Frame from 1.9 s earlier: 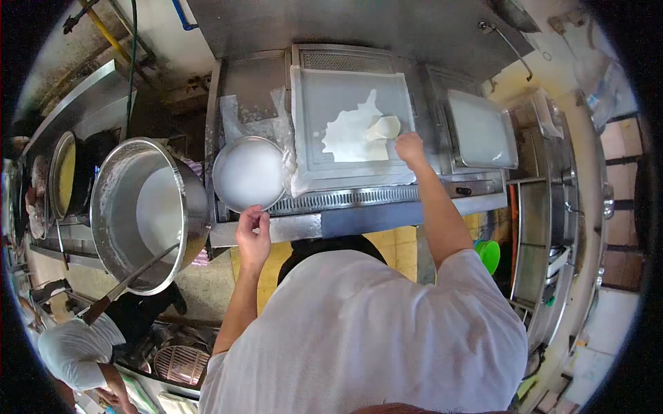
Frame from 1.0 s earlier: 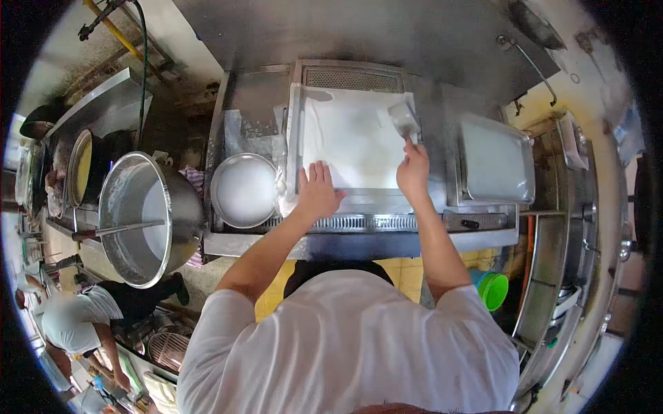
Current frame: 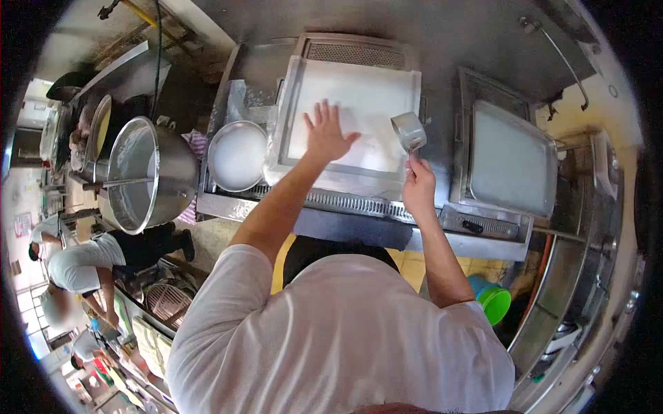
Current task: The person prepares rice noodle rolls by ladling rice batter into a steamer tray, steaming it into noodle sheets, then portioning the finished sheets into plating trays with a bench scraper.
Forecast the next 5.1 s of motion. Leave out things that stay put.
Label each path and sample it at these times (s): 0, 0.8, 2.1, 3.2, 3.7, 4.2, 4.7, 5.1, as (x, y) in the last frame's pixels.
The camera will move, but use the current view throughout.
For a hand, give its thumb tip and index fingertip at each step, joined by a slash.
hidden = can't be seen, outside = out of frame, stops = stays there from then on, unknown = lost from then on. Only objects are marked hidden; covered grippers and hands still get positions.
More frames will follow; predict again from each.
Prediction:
small metal ladle: (409, 134) (283, 145) (234, 169) stops
stainless steel steamer lid: hidden (193, 377) (205, 372) (227, 326) (352, 117) (371, 105) (335, 104) (326, 106)
cream-colored rag: hidden (193, 390) (203, 388) (186, 355) (333, 87) (360, 75) (337, 78) (332, 79)
left hand: (358, 134)/(335, 104) (214, 219)/(213, 217) (203, 383)/(209, 387) (180, 317)/(169, 329) (330, 94)/(312, 86) (360, 79)/(351, 67) (325, 153)/(316, 137) (259, 223)/(252, 214)
right hand: (412, 173)/(407, 155) (307, 172)/(300, 160) (222, 257)/(221, 253) (407, 235)/(403, 228) (444, 275)/(442, 269) (431, 280)/(432, 274) (396, 145)/(399, 134) (341, 72)/(355, 62)

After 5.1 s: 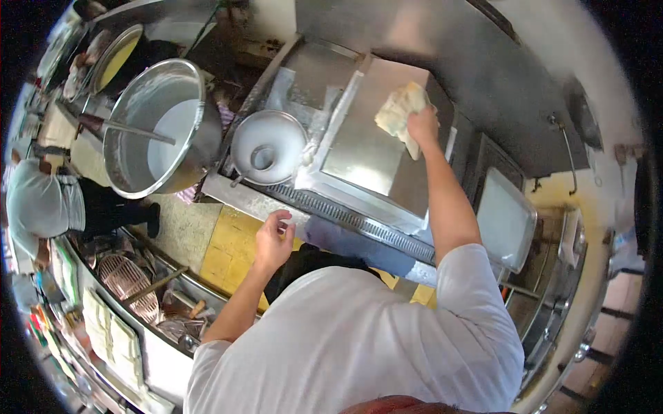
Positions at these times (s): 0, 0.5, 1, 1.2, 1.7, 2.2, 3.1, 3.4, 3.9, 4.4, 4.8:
white steaming cloth: hidden hidden outside outside outside outside outside outside (270, 413) (299, 405) (379, 396)
left hand: (294, 226)/(288, 215) (305, 222)/(302, 210) (369, 275)/(365, 264) (391, 292)/(388, 280) (332, 252)/(323, 244) (279, 342)/(264, 337) outside outside (315, 405)/(316, 399) (319, 395)/(318, 388) (362, 377)/(366, 378)
right hand: (410, 110)/(421, 105) (414, 113)/(428, 105) (482, 212)/(480, 211) (486, 216)/(485, 220) (350, 327)/(336, 321) (283, 398)/(265, 394) outside (233, 401)/(233, 400) (240, 348)/(240, 346) (328, 323)/(323, 323) (407, 346)/(399, 331)

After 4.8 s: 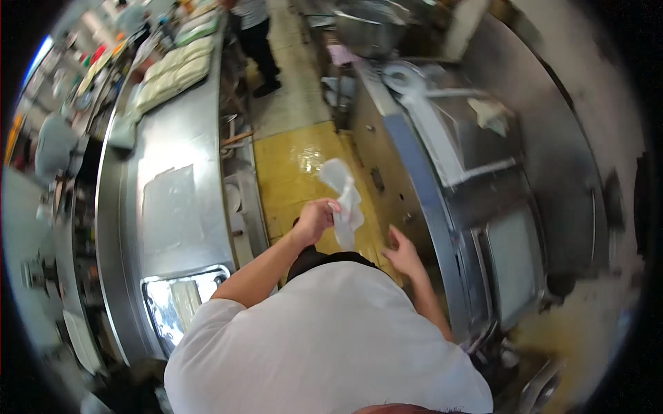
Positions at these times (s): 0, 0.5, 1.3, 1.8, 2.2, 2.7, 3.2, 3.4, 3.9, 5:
white steaming cloth: (343, 202) (479, 280) (539, 251) (532, 254) (531, 264) (557, 267) (558, 263) (561, 284) (558, 283) (552, 265)
left hand: (331, 208)/(336, 207) (482, 241)/(488, 233) (516, 232)/(510, 231) (495, 244)/(492, 239) (504, 252)/(500, 249) (575, 225)/(575, 223) (577, 228)/(577, 227) (567, 260)/(569, 260) (561, 257)/(564, 258) (576, 217)/(575, 217)
right hand: (382, 251)/(390, 227) (457, 295)/(461, 300) (515, 295)/(522, 291) (505, 278)/(508, 272) (507, 291)/(505, 289) (522, 294)/(521, 289) (520, 291)/(519, 286) (548, 266)/(550, 259) (547, 263)/(549, 257) (515, 292)/(515, 288)

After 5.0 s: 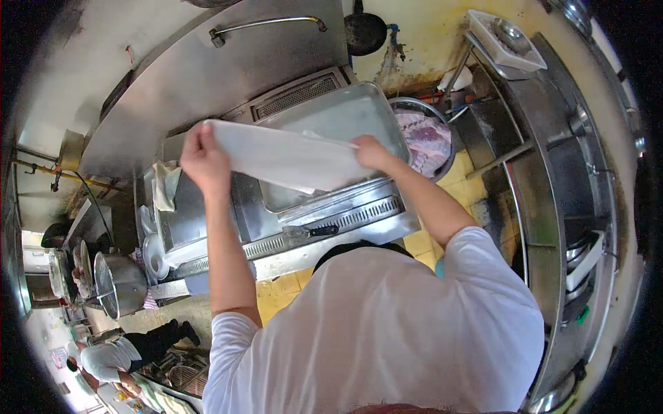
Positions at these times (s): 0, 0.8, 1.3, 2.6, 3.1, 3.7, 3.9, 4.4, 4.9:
white steaming cloth: (288, 158) (317, 171) (297, 158) (317, 170) (290, 162) (304, 175) (309, 178) (296, 163) (293, 168)
left hand: (209, 126)/(211, 123) (288, 188)/(287, 186) (255, 127)/(257, 124) (332, 143)/(325, 131) (230, 122)/(231, 119) (251, 160)/(249, 162) (304, 187)/(296, 188) (261, 115)/(262, 111) (260, 133)/(260, 129)
right hand: (355, 151)/(352, 148) (361, 158)/(357, 153) (321, 149)/(315, 148) (317, 118)/(309, 111) (362, 150)/(356, 144) (362, 158)/(361, 154) (351, 167)/(348, 162) (318, 149)/(317, 147) (317, 159)/(316, 156)

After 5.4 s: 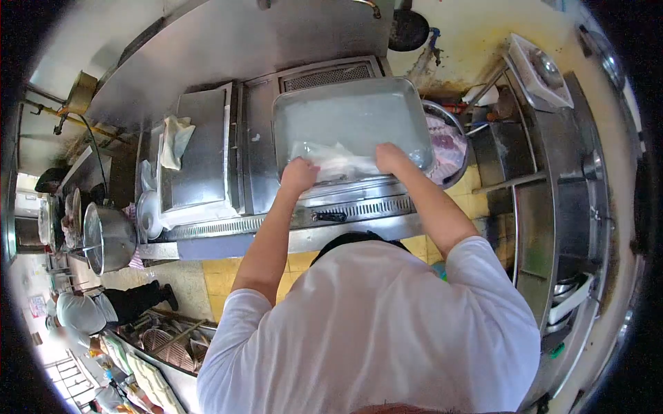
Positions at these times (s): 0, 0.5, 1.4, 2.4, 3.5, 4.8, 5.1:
white steaming cloth: (337, 161) (324, 144) (334, 163) (320, 157) (332, 164) (332, 160) (340, 162)
left hand: (318, 169)/(311, 171) (274, 98)/(273, 97) (286, 153)/(285, 152) (246, 131)/(247, 131) (319, 142)/(306, 128) (295, 152)/(293, 152) (320, 160)/(314, 160)
right hand: (379, 159)/(380, 157) (364, 142)/(359, 141) (386, 158)/(387, 156) (392, 156)/(391, 156) (358, 142)/(360, 141) (375, 144)/(374, 139) (373, 153)/(373, 149)

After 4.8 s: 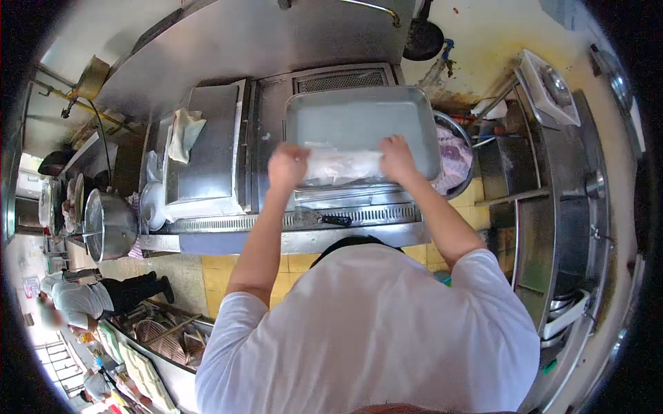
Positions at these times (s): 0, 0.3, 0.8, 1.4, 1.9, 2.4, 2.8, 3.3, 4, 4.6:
white steaming cloth: (342, 165) (350, 167) (338, 148) (349, 165) (352, 158) (352, 153) (353, 151) (354, 152) (357, 157) (362, 123)
left hand: (307, 154)/(304, 153) (330, 164)/(324, 163) (287, 100)/(286, 100) (308, 150)/(307, 151) (348, 114)/(351, 122) (338, 136)/(336, 132) (345, 142)/(348, 130) (345, 155)/(347, 146) (343, 149)/(341, 152) (240, 107)/(244, 98)
right hand: (385, 151)/(385, 146) (383, 160)/(383, 156) (394, 143)/(389, 140) (393, 157)/(391, 152) (345, 121)/(347, 122) (352, 112)/(352, 117) (353, 115)/(355, 120) (361, 115)/(363, 121) (360, 142)/(359, 134) (478, 76)/(491, 79)

